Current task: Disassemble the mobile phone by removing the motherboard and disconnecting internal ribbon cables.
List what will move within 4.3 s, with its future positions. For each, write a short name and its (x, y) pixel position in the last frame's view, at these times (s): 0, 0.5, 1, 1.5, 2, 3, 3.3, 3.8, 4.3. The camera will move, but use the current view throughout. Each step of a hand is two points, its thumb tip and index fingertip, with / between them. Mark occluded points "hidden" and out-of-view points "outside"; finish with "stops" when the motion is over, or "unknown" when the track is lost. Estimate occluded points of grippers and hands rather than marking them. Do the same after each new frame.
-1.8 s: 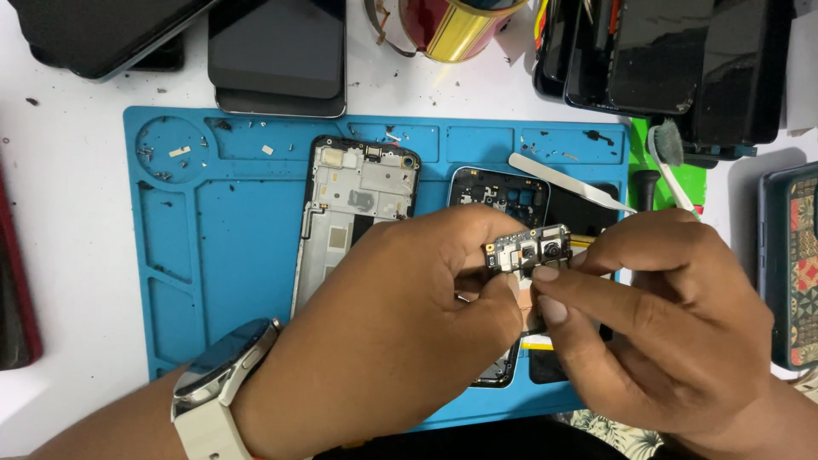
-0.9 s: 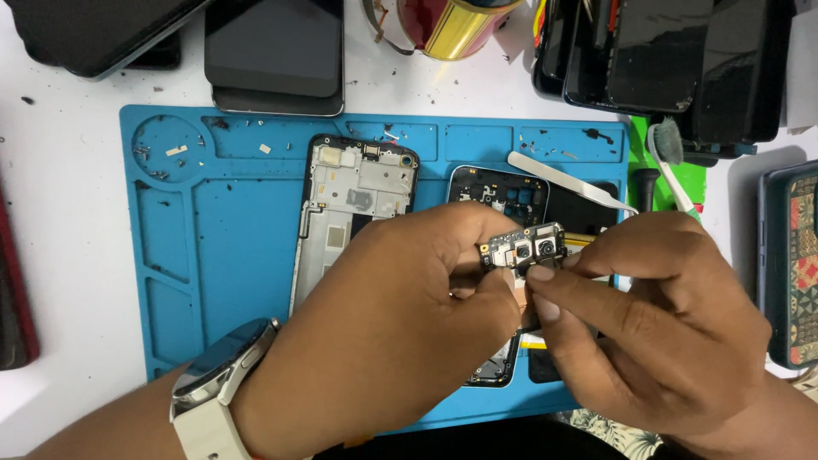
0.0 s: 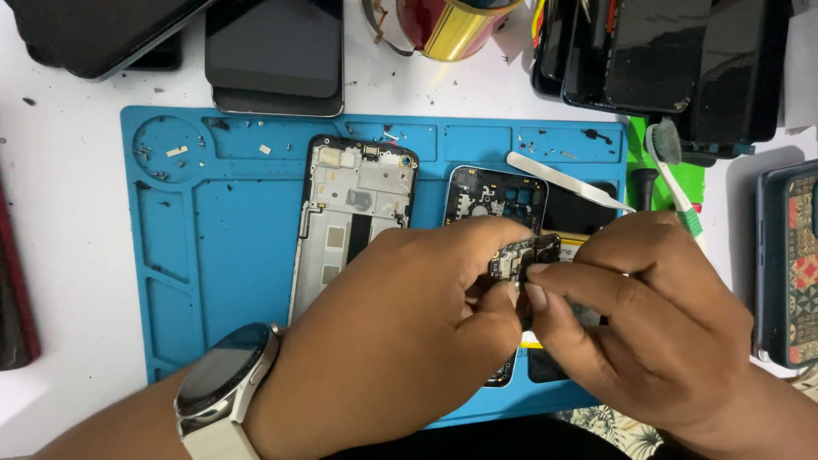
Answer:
phone motherboard with cameras and copper foil: (523, 268) (523, 269) (528, 272) (524, 258) (465, 168) (467, 163) (469, 164) (533, 231) (595, 178)
left hand: (492, 292)/(489, 307) (496, 294)/(494, 314) (497, 294)/(519, 309) (507, 260)/(534, 231) (447, 166)/(478, 142) (450, 169)/(467, 150) (464, 159)/(462, 149) (533, 244)/(527, 233) (417, 205)/(307, 172)
right hand: (537, 299)/(540, 269) (536, 296)/(540, 274) (541, 315)/(548, 281) (563, 288)/(595, 252) (495, 327)/(497, 280) (594, 217)/(601, 219) (592, 218)/(607, 209) (586, 253)/(578, 236) (659, 223)/(649, 203)

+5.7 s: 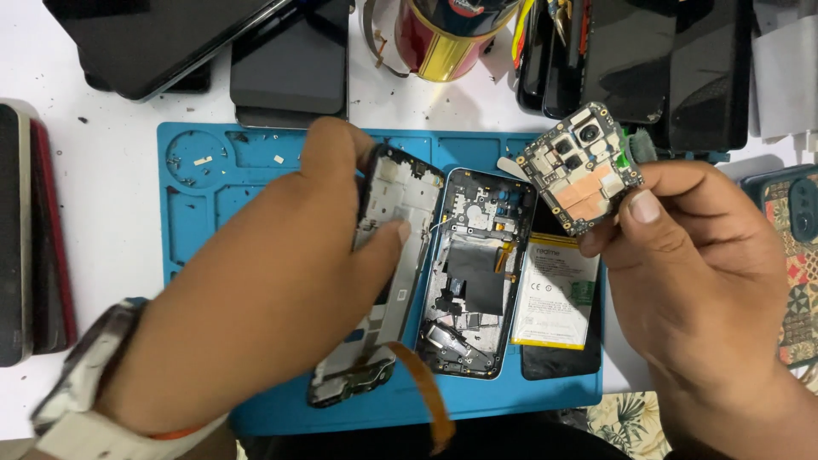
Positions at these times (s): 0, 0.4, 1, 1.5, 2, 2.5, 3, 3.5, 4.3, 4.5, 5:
phone motherboard with cameras and copper foil: (580, 169) (624, 145) (576, 177) (545, 201) (533, 212) (533, 220) (531, 224) (531, 227) (537, 225) (536, 227) (529, 225)
silver phone midframe with orange ribbon cable: (386, 275) (480, 281) (495, 283) (495, 285) (493, 284) (493, 292) (491, 293) (494, 288) (513, 284) (511, 284) (504, 284)
left hand: (395, 232)/(359, 192) (490, 233)/(457, 223) (511, 243)/(463, 246) (510, 245)/(496, 247) (506, 248)/(520, 227) (506, 258)/(514, 238) (510, 259)/(492, 259) (509, 238)/(469, 269) (493, 232)/(449, 272) (500, 236)/(448, 275) (489, 233)/(446, 270)
right hand: (639, 201)/(621, 191) (671, 189)/(659, 169) (638, 212)/(641, 187) (611, 218)/(602, 192) (606, 219)/(588, 194) (601, 213)/(587, 197) (591, 215)/(580, 198) (596, 212)/(594, 183) (591, 218)/(591, 177) (586, 222)/(591, 180) (587, 232)/(570, 181)

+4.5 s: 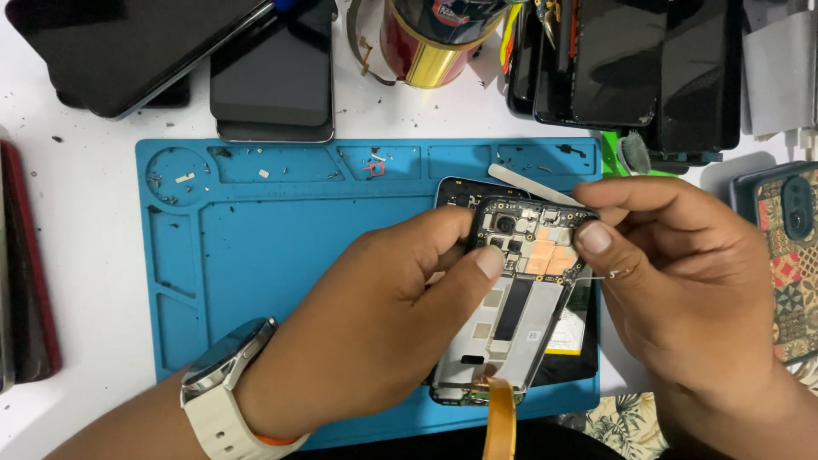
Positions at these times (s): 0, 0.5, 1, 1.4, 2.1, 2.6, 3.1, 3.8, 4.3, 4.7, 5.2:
phone motherboard with cameras and copper foil: (530, 240) (523, 238) (507, 252) (480, 219) (458, 242) (423, 218) (444, 244) (453, 274) stops
silver phone midframe with orange ribbon cable: (506, 303) (499, 303) (487, 319) (490, 298) (489, 327) (454, 297) (503, 312) (511, 321) stops
metal tweezers: (547, 192) (547, 192) (547, 192) (547, 192) (547, 192) (547, 192) (573, 245) (612, 323) (612, 317) stops
left hand: (494, 251)/(441, 295) (483, 248)/(440, 289) (506, 271)/(491, 271) (482, 242)/(455, 247) (482, 255)/(488, 207) (452, 224)/(454, 182) (470, 249)/(456, 202) (482, 280)/(505, 236) (482, 278)/(505, 232) (479, 274)/(504, 233) (475, 278)/(496, 243)
right hand: (581, 233)/(586, 189) (582, 243)/(564, 189) (561, 256)/(549, 200) (552, 267)/(541, 193) (571, 264)/(543, 207) (579, 205)/(581, 175) (647, 186)/(637, 164) (679, 337)/(609, 299) (697, 327)/(626, 300) (693, 323)/(624, 296) (628, 321)/(608, 309)

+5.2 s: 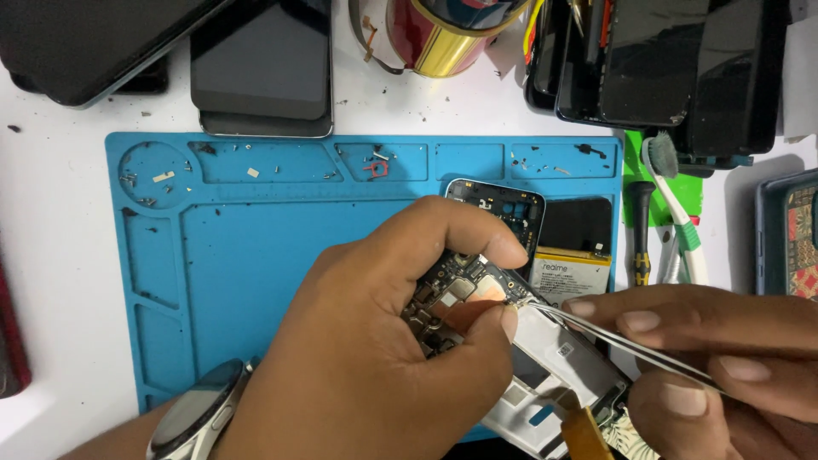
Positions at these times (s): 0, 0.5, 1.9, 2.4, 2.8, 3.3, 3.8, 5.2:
phone motherboard with cameras and copper foil: (464, 299) (463, 300) (456, 295) (453, 282) stops
silver phone midframe with orange ribbon cable: (529, 359) (529, 363) (517, 355) (522, 344) stops
metal tweezers: (645, 354) (648, 351) (628, 372) (654, 337) (628, 344) (621, 346) (629, 344) (633, 339)
left hand: (493, 309)/(517, 267) (503, 310)/(514, 268) (488, 310)/(501, 276) (491, 291)/(497, 274) (499, 272)/(500, 271) (498, 271)/(500, 271) (500, 282)/(499, 249) (501, 294)/(508, 239)
right hand: (657, 352)/(634, 338) (657, 360)/(650, 335) (687, 389)/(623, 334) (644, 367)/(670, 370) (620, 353)/(664, 353) (601, 358)/(652, 357) (614, 348)/(663, 355) (618, 339)/(671, 344)

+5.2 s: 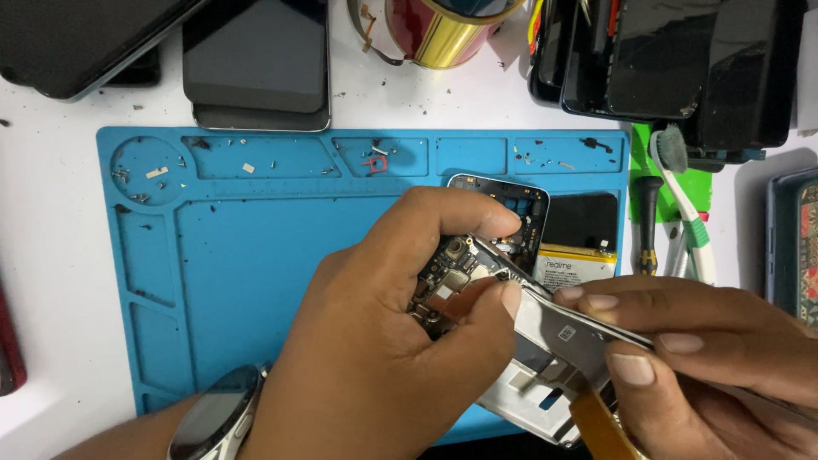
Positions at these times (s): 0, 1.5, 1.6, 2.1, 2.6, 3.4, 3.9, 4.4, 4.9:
phone motherboard with cameras and copper foil: (458, 284) (458, 286) (461, 290) (468, 298) (478, 294) (479, 302) (479, 303) (480, 304) (471, 306)
silver phone midframe with orange ribbon cable: (527, 346) (528, 351) (529, 354) (529, 355) (530, 356) (527, 363) (527, 364) (528, 364) (524, 370)
metal tweezers: (642, 341) (640, 347) (648, 348) (659, 353) (658, 371) (669, 346) (667, 367) (665, 374) (646, 383)
left hand: (504, 294)/(512, 237) (503, 298)/(516, 233) (499, 292)/(522, 247) (490, 302)/(534, 226) (499, 304)/(523, 234) (503, 312)/(529, 238) (502, 318)/(529, 246) (501, 322)/(528, 252) (500, 330)/(526, 264)
right hand: (626, 341)/(681, 347) (624, 349)/(671, 359) (638, 348)/(683, 353) (690, 348)/(634, 311) (665, 380)/(666, 352) (662, 340)/(700, 329) (639, 360)/(691, 348) (660, 394)/(693, 358) (640, 387)/(673, 376)

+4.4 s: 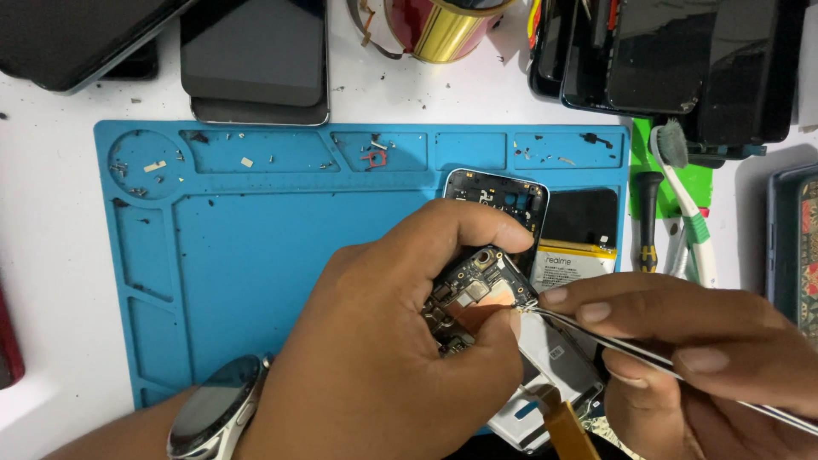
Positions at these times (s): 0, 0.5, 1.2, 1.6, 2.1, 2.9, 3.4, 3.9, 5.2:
metal tweezers: (665, 367) (645, 375) (674, 387) (669, 387) (666, 391) (661, 389) (660, 393) (661, 391) (650, 394)
left hand: (499, 316)/(528, 245) (499, 324)/(525, 258) (514, 332)/(537, 256) (512, 332)/(537, 262) (516, 323)/(535, 268) (505, 323)/(533, 257) (508, 325)/(537, 263) (509, 320)/(537, 262) (502, 328)/(530, 269)
right hand: (660, 387)/(692, 350) (639, 380)/(673, 368) (718, 388)/(644, 346) (717, 380)/(619, 328) (703, 389)/(605, 334) (664, 383)/(625, 350) (699, 393)/(605, 328) (698, 391)/(605, 328) (691, 400)/(599, 335)

